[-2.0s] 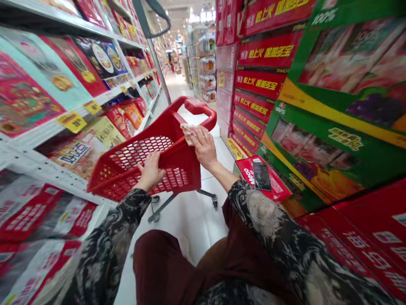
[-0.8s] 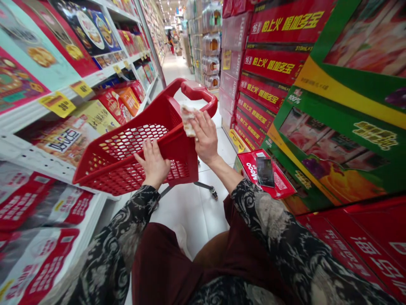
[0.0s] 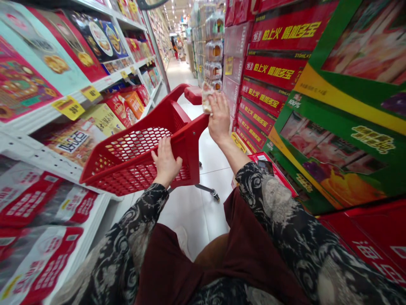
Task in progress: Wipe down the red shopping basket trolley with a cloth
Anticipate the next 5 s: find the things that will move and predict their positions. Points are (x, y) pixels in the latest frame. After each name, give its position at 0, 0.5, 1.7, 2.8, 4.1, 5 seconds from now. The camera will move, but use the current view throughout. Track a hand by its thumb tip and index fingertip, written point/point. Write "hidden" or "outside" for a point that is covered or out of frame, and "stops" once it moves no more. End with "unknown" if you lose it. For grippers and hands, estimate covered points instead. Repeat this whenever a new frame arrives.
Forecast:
small white cloth: (207, 97) (203, 107) (184, 143) (197, 116) (183, 135) (168, 149)
left hand: (178, 158)/(169, 137) (177, 159)/(168, 138) (172, 162)/(171, 140) (173, 163)/(170, 140) (173, 164)/(170, 141) (162, 169)/(156, 147)
right hand: (210, 109)/(205, 93) (205, 120)/(197, 107) (192, 152)/(183, 147) (201, 124)/(192, 115) (189, 143)/(179, 137) (177, 156)/(168, 153)

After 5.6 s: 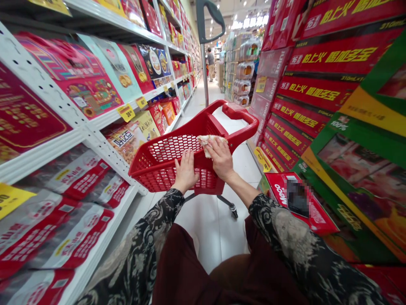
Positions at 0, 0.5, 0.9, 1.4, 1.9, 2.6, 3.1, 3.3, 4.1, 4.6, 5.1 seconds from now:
red shopping basket trolley: (193, 152) (198, 152) (197, 151) (195, 152) (196, 150) (196, 150) (200, 149) (201, 149) (205, 145) stops
small white cloth: (205, 143) (206, 162) (205, 156) (212, 138) (215, 136) (208, 145) (207, 144) (208, 144) (210, 143) (202, 168) (197, 161)
right hand: (212, 153)/(204, 147) (212, 168)/(205, 163) (211, 164)/(204, 158) (217, 145)/(209, 137) (218, 141)/(213, 137) (207, 146)/(205, 144) (206, 147)/(203, 144) (210, 148)/(206, 145) (216, 153)/(208, 147) (208, 173)/(202, 169) (202, 169)/(197, 165)

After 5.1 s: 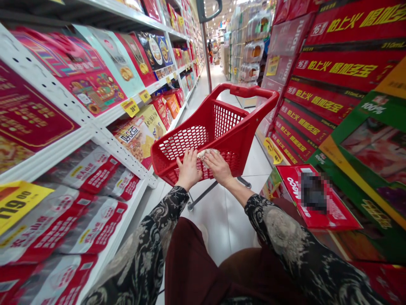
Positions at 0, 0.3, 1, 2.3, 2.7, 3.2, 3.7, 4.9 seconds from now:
small white cloth: (202, 156) (203, 160) (206, 161) (197, 168) (195, 151) (203, 169) (196, 156) (193, 176)
left hand: (198, 170)/(196, 152) (198, 170)/(196, 151) (196, 173)/(196, 154) (193, 177)/(190, 157) (193, 177)/(190, 157) (198, 177)/(197, 158) (187, 182)/(185, 163) (189, 182)/(186, 163)
right hand: (208, 164)/(202, 160) (211, 162)/(203, 158) (212, 164)/(205, 160) (204, 174)/(197, 170) (202, 157)/(195, 152) (206, 175)/(200, 171) (203, 162)/(194, 158) (198, 181)/(190, 178)

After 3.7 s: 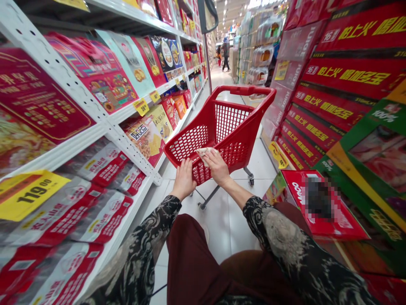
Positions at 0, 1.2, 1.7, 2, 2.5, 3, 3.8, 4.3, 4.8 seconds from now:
red shopping basket trolley: (219, 136) (218, 135) (218, 135) (217, 134) (218, 136) (216, 140) (215, 142) (211, 143) (203, 146)
small white cloth: (202, 155) (198, 174) (200, 163) (202, 176) (195, 161) (205, 150) (198, 162) (208, 148) (214, 151)
left hand: (193, 180)/(192, 161) (194, 180)/(192, 161) (197, 179)/(196, 160) (193, 179)/(193, 161) (195, 179)/(194, 161) (199, 170)/(196, 156) (193, 176)/(192, 168) (192, 173)/(191, 162) (217, 155)/(215, 143)
right hand: (208, 161)/(201, 156) (203, 180)/(196, 176) (205, 171)/(198, 167) (211, 182)/(203, 179) (200, 170)/(194, 166) (208, 151)/(203, 146) (200, 166)/(194, 155) (210, 156)/(205, 149) (211, 140)/(207, 138)

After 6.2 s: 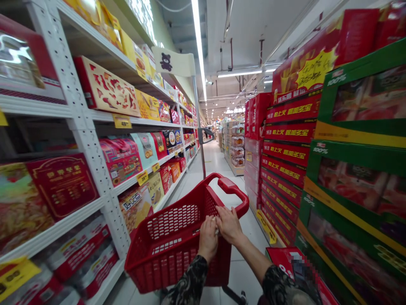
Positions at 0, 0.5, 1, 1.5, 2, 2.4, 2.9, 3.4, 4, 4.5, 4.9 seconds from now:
red shopping basket trolley: (188, 234) (189, 231) (190, 231) (191, 227) (195, 226) (196, 225) (204, 223) (212, 218) (209, 217) (209, 214) (208, 212)
small white cloth: (216, 225) (201, 237) (212, 230) (203, 237) (196, 242) (198, 240) (195, 244) (198, 241) (199, 242) (202, 248) (210, 250)
left hand: (213, 228)/(216, 218) (192, 242)/(199, 230) (211, 231)/(212, 225) (201, 240)/(201, 229) (193, 245)/(195, 234) (195, 243)/(198, 234) (193, 246)/(195, 238) (195, 245)/(196, 236) (196, 244)/(197, 236) (199, 250)/(201, 239) (207, 250)/(210, 243)
right hand: (217, 217)/(215, 207) (216, 221)/(214, 215) (215, 224)/(214, 218) (217, 223)/(215, 219) (222, 218)/(220, 217) (212, 228)/(212, 228) (214, 227)/(212, 223) (223, 227)/(219, 222) (221, 234)/(218, 219) (219, 233)/(213, 223) (216, 237)/(209, 228)

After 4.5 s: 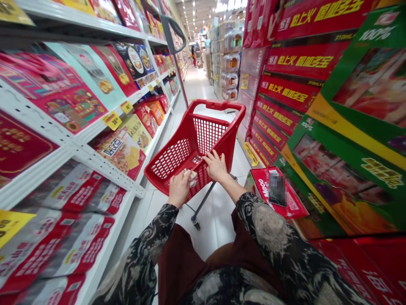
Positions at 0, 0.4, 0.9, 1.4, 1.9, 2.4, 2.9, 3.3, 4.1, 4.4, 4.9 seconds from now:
red shopping basket trolley: (197, 149) (195, 148) (195, 148) (193, 150) (192, 150) (190, 150) (188, 155) (187, 163) (186, 167) (180, 173) (180, 173)
small white cloth: (192, 178) (200, 178) (206, 186) (197, 189) (185, 188) (191, 187) (196, 188) (185, 195) (202, 194) (198, 185) (193, 193)
left hand: (190, 180)/(191, 172) (198, 179)/(200, 173) (204, 185)/(206, 180) (194, 189)/(198, 183) (180, 187)/(184, 182) (186, 189)/(191, 183) (192, 191)/(195, 185) (183, 197)/(185, 189) (195, 195)/(200, 187) (195, 188)/(196, 179) (194, 192)/(190, 184)
right hand: (208, 164)/(202, 157) (205, 168)/(198, 162) (207, 170)/(200, 168) (210, 168)/(204, 163) (212, 170)/(204, 166) (211, 172)/(207, 166) (211, 177)/(210, 167) (210, 186)/(210, 174) (208, 190)/(207, 178) (198, 191)/(198, 177) (197, 194)/(192, 185)

